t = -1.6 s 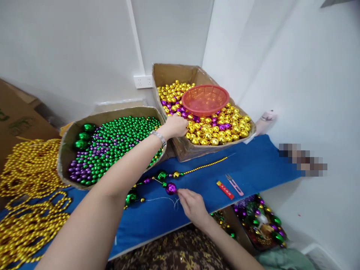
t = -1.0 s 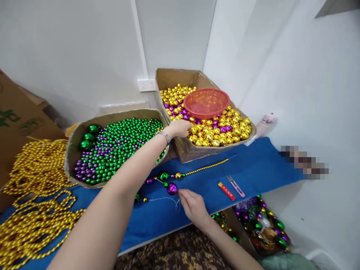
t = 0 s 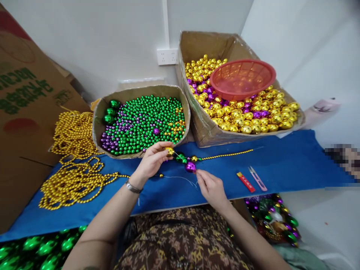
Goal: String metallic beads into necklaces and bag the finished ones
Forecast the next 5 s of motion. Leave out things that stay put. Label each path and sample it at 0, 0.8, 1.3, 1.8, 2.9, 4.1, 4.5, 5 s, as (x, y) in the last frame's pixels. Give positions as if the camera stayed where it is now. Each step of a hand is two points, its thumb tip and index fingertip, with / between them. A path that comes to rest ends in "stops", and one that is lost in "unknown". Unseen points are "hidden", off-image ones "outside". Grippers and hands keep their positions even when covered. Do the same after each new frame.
long beading needle with thread: (179, 156) (193, 173) (196, 174) (194, 175) (172, 156) (166, 156) (167, 157) (173, 160)
small green bead: (185, 161) (181, 166) (183, 167) stops
large gold bead: (170, 151) (174, 160) (172, 160) (169, 160) (178, 160) (173, 161) (174, 161) (177, 165)
small purple bead: hidden hidden hidden hidden hidden (162, 153) (162, 153) (172, 157)
left hand: (169, 150)/(172, 144) (178, 163)/(176, 154) (178, 163)/(174, 155) (175, 162)/(171, 153) (152, 145)/(153, 142) (160, 151)/(161, 149) (160, 151)/(161, 149) (173, 161)/(171, 159)

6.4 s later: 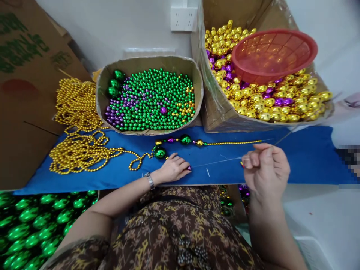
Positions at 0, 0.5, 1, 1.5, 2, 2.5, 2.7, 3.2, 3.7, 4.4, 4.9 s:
long beading needle with thread: (292, 131) (326, 136) (326, 138) (264, 119) (256, 120) (251, 131) (255, 131) (278, 134) (278, 134) (200, 140) (180, 146)
large purple bead: hidden hidden hidden (153, 156) (153, 156) (153, 156) (152, 155) (141, 150) (145, 149) stops
small purple bead: (190, 168) (170, 160) (169, 161) hidden hidden hidden hidden hidden hidden (162, 160) (162, 160)
large green bead: (113, 92) (113, 92) (113, 92) (113, 92) (113, 92) (113, 92) (113, 92) (113, 92) (113, 92) (127, 104) (141, 117)
left hand: (189, 171)/(188, 167) (169, 161)/(170, 158) (164, 166)/(169, 158) (204, 152)/(209, 152) (204, 155)/(202, 163) (184, 168)/(180, 168) (173, 167)/(174, 164) (157, 161)/(163, 153) (164, 164)/(166, 162) unknown
right hand: (267, 148)/(257, 148) (298, 144)/(286, 145) (296, 147)/(283, 147) (244, 145)/(232, 145) (237, 145)/(227, 143) (235, 152)/(227, 151) (241, 151)/(233, 150) (259, 148)/(250, 147) (256, 149)/(249, 147) (206, 155)/(200, 152) (194, 160)/(188, 155)

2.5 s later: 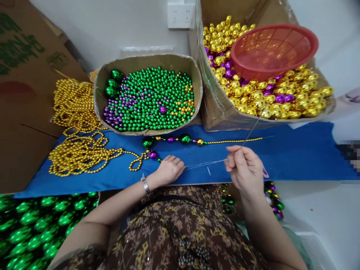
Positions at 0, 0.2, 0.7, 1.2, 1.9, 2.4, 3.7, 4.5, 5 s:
long beading needle with thread: (253, 129) (256, 129) (280, 132) (280, 131) (200, 139) (181, 145) (182, 154) (190, 160) (181, 143)
large purple bead: (154, 155) (152, 155) (141, 150) (145, 149) stops
large green bead: (110, 92) (110, 92) (110, 92) (110, 92) (127, 106) (141, 118) (161, 146) (182, 155) (192, 152)
left hand: (184, 168)/(180, 168) (174, 167)/(174, 164) (157, 161)/(163, 153) (164, 164)/(167, 161) unknown
right hand: (237, 151)/(228, 149) (243, 150)/(234, 149) (261, 146)/(251, 146) (257, 148)/(250, 145) (206, 154)/(200, 151) (195, 160)/(188, 155) (201, 165)/(194, 160) (194, 164)/(188, 162) (202, 160)/(196, 158)

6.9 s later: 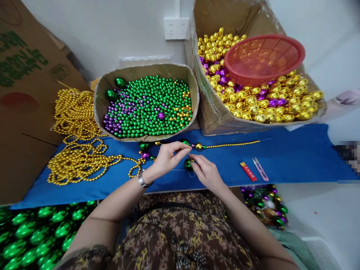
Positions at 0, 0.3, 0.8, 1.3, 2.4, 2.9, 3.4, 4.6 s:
long beading needle with thread: (190, 153) (191, 154) (221, 146) (262, 136) (186, 151) (187, 153) (189, 155) (187, 139)
large green bead: (190, 164) (189, 171) hidden hidden (168, 161) stops
large purple bead: (161, 116) (161, 116) (161, 116) (161, 116) (169, 130) (171, 131) (179, 140) (197, 152)
left hand: (189, 150)/(191, 150) (188, 146)/(191, 146) (204, 178)/(205, 175) (178, 167)/(178, 160) (165, 123)/(171, 126) (165, 125)/(174, 128) (177, 136)/(179, 135) (177, 126)/(180, 124)
right hand: (194, 162)/(189, 157) (194, 163)/(189, 164) (213, 160)/(206, 159) (248, 151)/(241, 149) (197, 166)/(191, 162) (197, 166)/(191, 162) (197, 165)/(191, 162) (203, 161)/(198, 158)

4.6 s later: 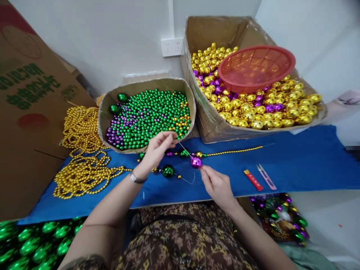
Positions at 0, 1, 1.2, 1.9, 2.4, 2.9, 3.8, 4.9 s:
long beading needle with thread: (185, 149) (188, 150) (189, 150) (193, 151) (198, 144) (187, 150) (202, 168) (187, 148)
large purple bead: (196, 162) (198, 161) (198, 161) (204, 164) (210, 161) (199, 164) (196, 163) (201, 168)
small green bead: hidden (180, 138) (182, 138) (198, 156) (203, 153) (192, 155) (190, 155) (197, 162)
large gold bead: hidden hidden hidden hidden (191, 123) (180, 135) (185, 150) (192, 156)
left hand: (174, 138)/(177, 135) (179, 136)/(183, 134) (181, 138)/(185, 135) (229, 116)/(228, 115) (190, 116)/(190, 117) (176, 129)/(179, 132) (184, 148)/(182, 144) (121, 140)/(123, 139)
right hand: (202, 171)/(197, 168) (204, 169)/(199, 166) (205, 169)/(200, 166) (210, 171)/(205, 169) (214, 171)/(208, 168) (205, 172)/(200, 169) (204, 171)/(200, 167) (205, 169)/(203, 162)

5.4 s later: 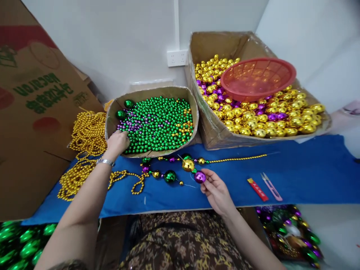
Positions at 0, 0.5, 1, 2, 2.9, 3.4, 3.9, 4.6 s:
long beading needle with thread: (180, 157) (176, 157) (178, 158) (193, 164) (187, 161) (187, 159) (185, 165) (188, 166)
large purple bead: (200, 177) (198, 176) (200, 175) hidden (188, 182) stops
large gold bead: (188, 165) (184, 164) (185, 164) (195, 179) (197, 179) (197, 179) hidden hidden
large green bead: (121, 114) (121, 114) (121, 114) (121, 114) (125, 110) (165, 141) (167, 143) (175, 150)
left hand: (130, 139)/(130, 137) (171, 148)/(174, 146) (174, 153)/(177, 148) (194, 158)/(194, 159) (135, 115)/(126, 112) (162, 139)/(164, 138) (163, 137)/(168, 138) (175, 150)/(172, 143)
right hand: (204, 178)/(202, 171) (203, 177)/(201, 170) (205, 176)/(203, 170) (197, 173)/(192, 170) (196, 171)/(192, 171) (199, 172)/(194, 171) (196, 177)/(192, 175) (196, 175)/(192, 172)

